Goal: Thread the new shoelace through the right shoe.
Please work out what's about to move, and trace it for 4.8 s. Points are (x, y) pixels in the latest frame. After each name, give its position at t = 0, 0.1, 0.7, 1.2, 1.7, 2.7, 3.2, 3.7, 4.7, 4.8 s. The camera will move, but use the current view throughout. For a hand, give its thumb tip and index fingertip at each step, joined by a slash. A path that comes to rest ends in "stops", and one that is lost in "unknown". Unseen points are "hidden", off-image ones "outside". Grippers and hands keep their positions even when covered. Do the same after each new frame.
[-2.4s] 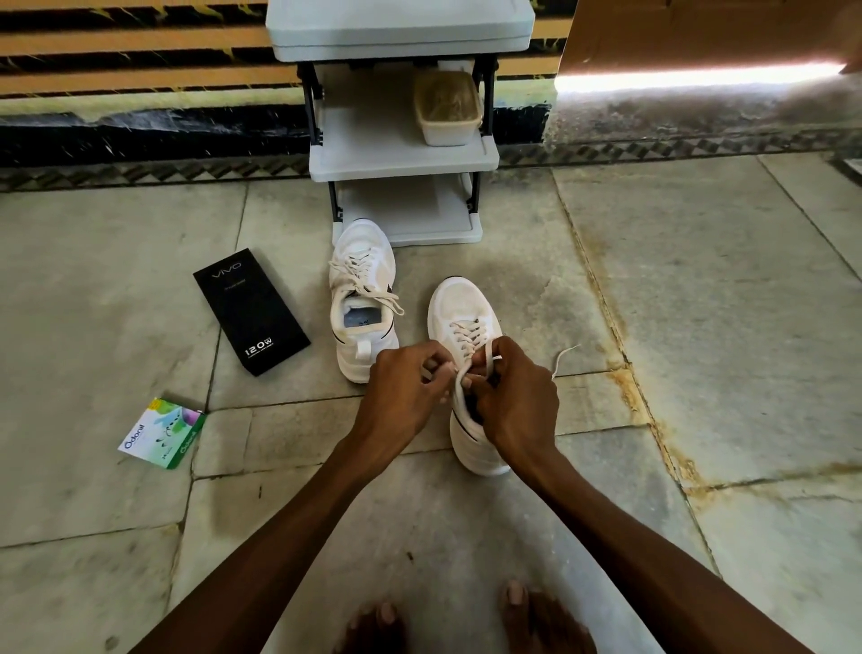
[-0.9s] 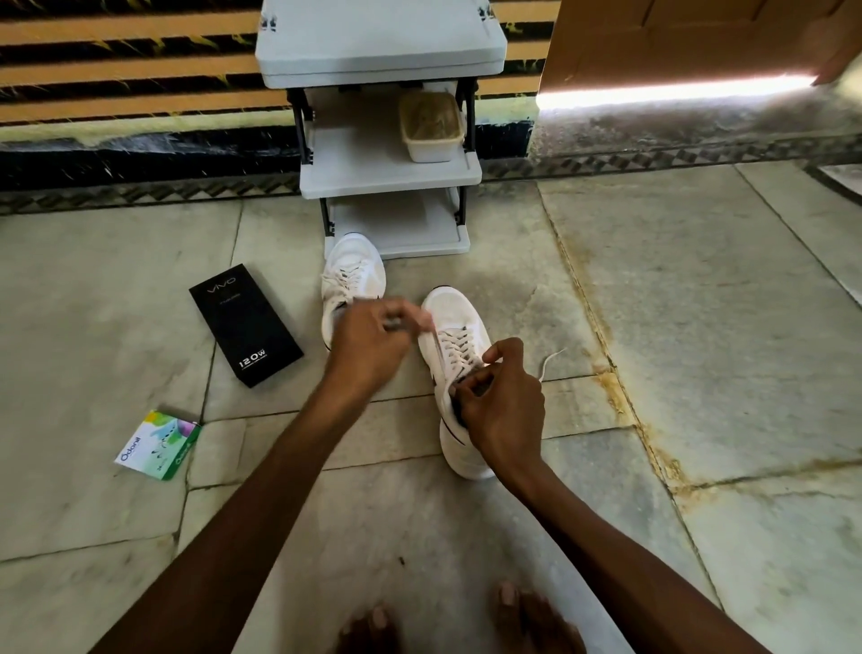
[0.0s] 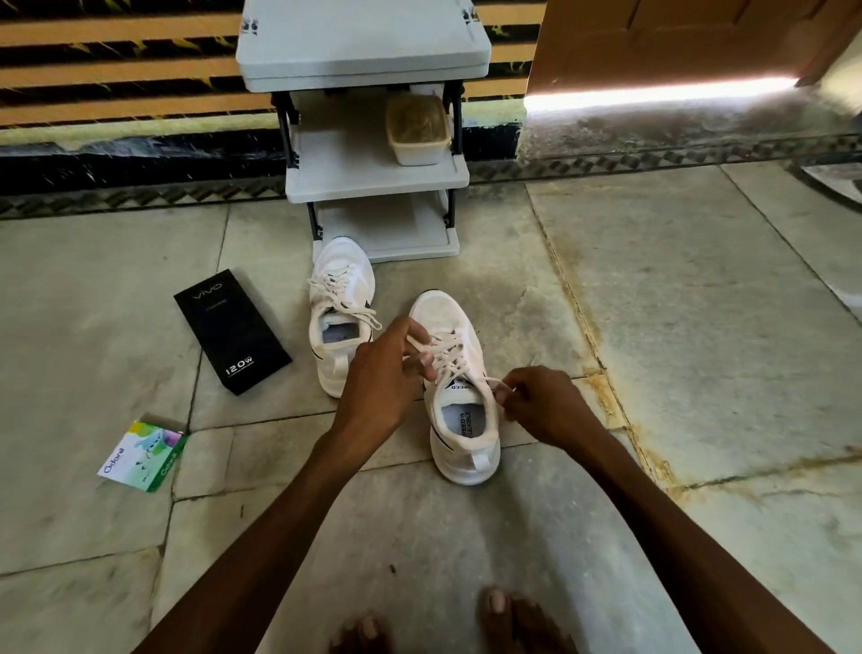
white shoelace: (450, 360) (451, 359) (451, 347) (451, 327) (459, 334) (452, 348) (455, 359) (452, 353) (445, 343) (450, 344)
left hand: (427, 354)/(432, 349) (427, 342)/(429, 340) (430, 180)/(436, 185) (433, 126)/(440, 138) (466, 135)/(458, 132) (440, 290)/(437, 290) (451, 372)/(436, 374) (440, 341)/(437, 348) (461, 336)/(439, 337) (456, 337)/(448, 322)
right hand: (500, 393)/(500, 402) (501, 370)/(500, 376) (507, 242)/(477, 237) (510, 152)/(487, 173) (507, 140)/(498, 139) (480, 301)/(477, 306) (477, 370)/(491, 393) (471, 345)/(465, 347) (456, 328)/(457, 341) (457, 331)/(458, 342)

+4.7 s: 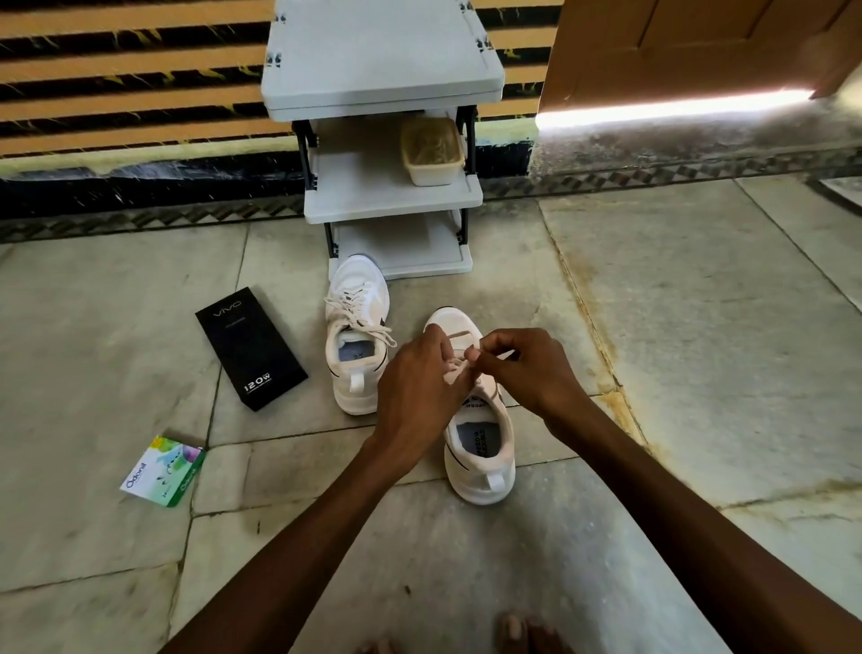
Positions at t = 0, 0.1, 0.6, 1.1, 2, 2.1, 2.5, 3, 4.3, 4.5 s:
white shoelace: (461, 363) (465, 363) (463, 372) (470, 374) (469, 379) (469, 382) (465, 379) (472, 378) (482, 372) (475, 373)
left hand: (476, 355)/(455, 357) (471, 356)/(463, 341) (457, 358)/(449, 368) (465, 358)/(442, 366) (461, 399)/(447, 401) (458, 402)/(448, 400) (443, 392)/(446, 408) (462, 357)/(469, 353) (483, 383)/(493, 348) (480, 379)/(483, 346)
right hand: (471, 347)/(472, 360) (473, 350)/(474, 361) (472, 349)/(473, 363) (490, 361)/(485, 375) (493, 394)/(488, 388) (502, 402)/(488, 385) (504, 410)/(504, 391) (502, 346)/(487, 348) (488, 372)/(491, 350) (485, 367)/(492, 340)

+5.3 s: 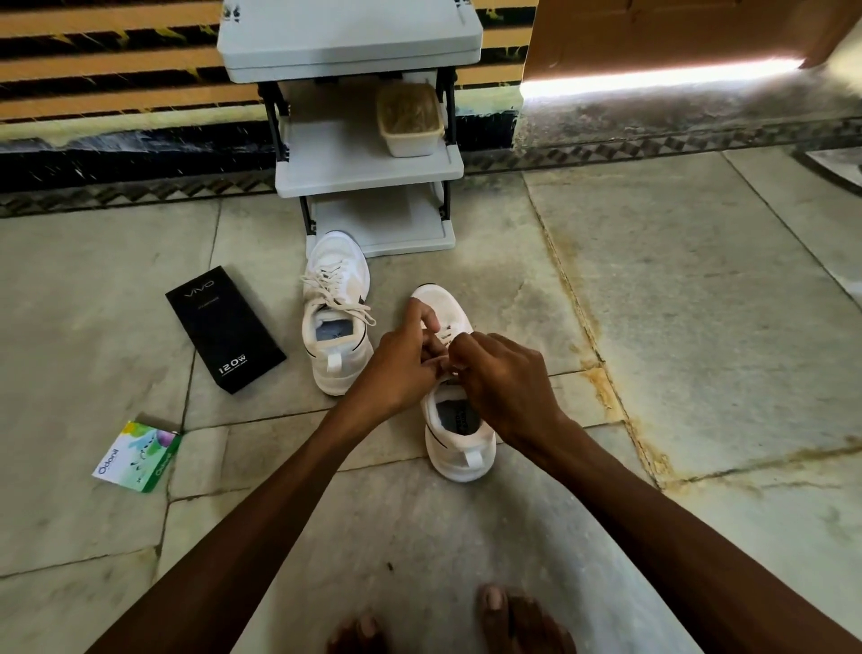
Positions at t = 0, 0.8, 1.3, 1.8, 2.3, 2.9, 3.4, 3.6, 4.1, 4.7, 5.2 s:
white sneaker (right foot): (454, 388) (454, 388) (454, 388) (454, 388) (454, 388) (454, 388) (454, 388) (454, 388) (454, 388) (413, 320) (400, 302)
white shoelace: (446, 348) (447, 364) (445, 353) (448, 360) (450, 358) (451, 368) (450, 368) (450, 367) (444, 357) (408, 296) (396, 278)
left hand: (448, 360)/(437, 329) (449, 350)/(457, 351) (437, 332)/(429, 348) (416, 327)/(417, 336) (428, 317)/(437, 334) (431, 328)/(426, 350) (423, 332)/(420, 342) (423, 335)/(419, 342) (432, 348)/(413, 367) (350, 364)/(340, 324) (352, 362)/(347, 325)
right hand: (466, 354)/(461, 358) (466, 360)/(460, 356) (471, 362)/(461, 359) (494, 375)/(490, 364) (489, 334)/(468, 353) (491, 347)/(485, 367) (499, 356)/(488, 370) (499, 355)/(489, 369) (460, 397)/(460, 392) (436, 377)/(417, 354) (404, 363)/(398, 321)

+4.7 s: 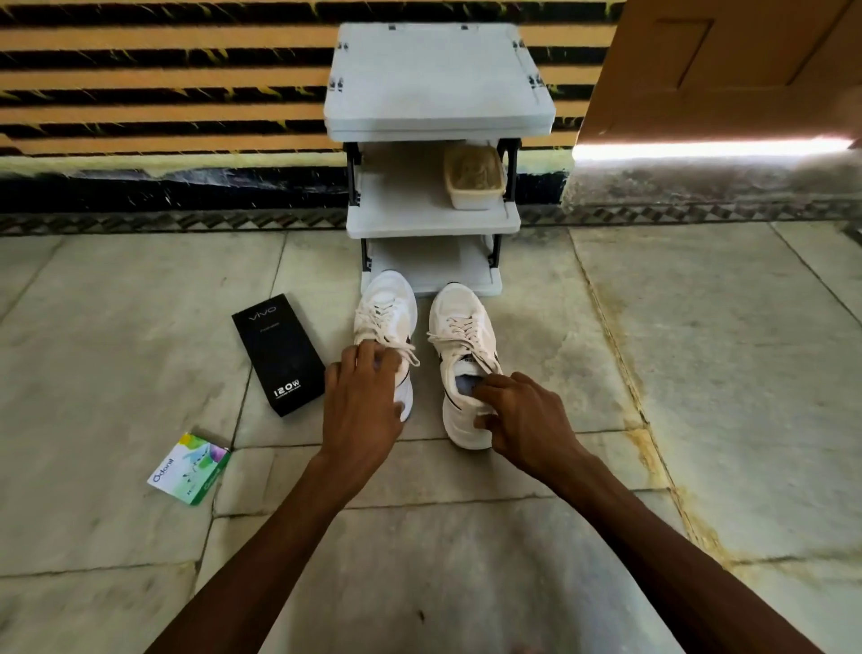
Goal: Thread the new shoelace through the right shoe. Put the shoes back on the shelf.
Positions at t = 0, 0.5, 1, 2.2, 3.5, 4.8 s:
white sneaker (right foot): (465, 361) (455, 343) (463, 346) (474, 6) (473, 18) (473, 18)
white sneaker (left foot): (385, 344) (385, 342) (394, 342) (384, 7) (387, 13) (387, 13)
white shoelace: (462, 338) (452, 320) (461, 314) outside outside outside
black Vivo box: (279, 355) (279, 355) (279, 355) (279, 355) (279, 355) outside
left hand: (401, 399)/(396, 359) (401, 397)/(399, 360) (401, 391)/(412, 350) (407, 10)/outside (285, 212)/(276, 189) unknown
right hand: (483, 420)/(465, 395) (452, 403)/(449, 361) (462, 387)/(462, 348) (474, 6)/outside (331, 196)/(342, 177) unknown

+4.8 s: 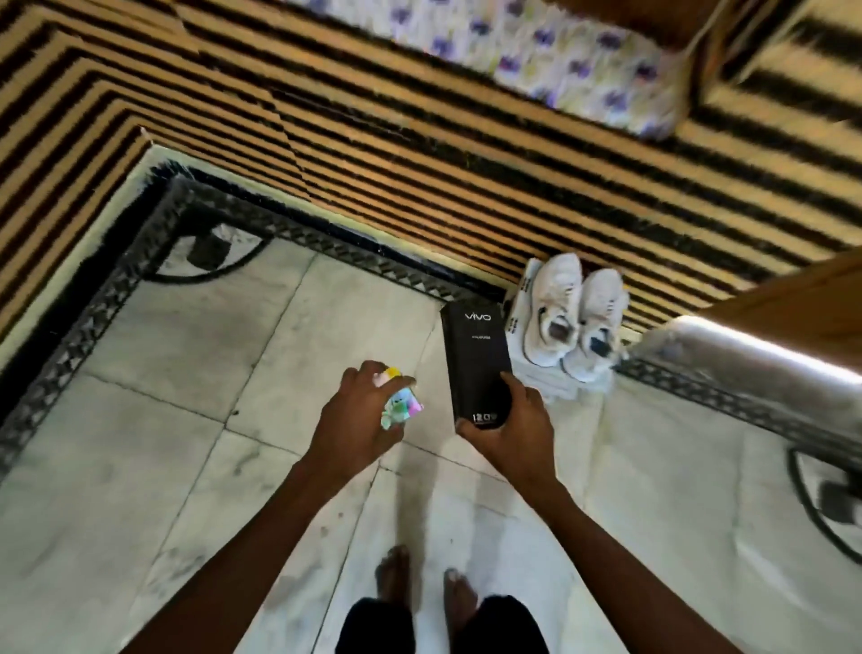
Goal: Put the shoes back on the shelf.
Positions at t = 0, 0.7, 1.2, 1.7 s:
black Vivo box: (478, 364) (858, 93) outside (670, 36)
small green and white Odonil box: (396, 399) (694, 47) outside (605, 19)
left hand: (400, 427)/(410, 381) (687, 123)/(717, 23) outside (593, 38)/outside
right hand: (457, 425)/(500, 375) (800, 178)/outside (698, 8)/(753, 15) (623, 69)/(681, 61)

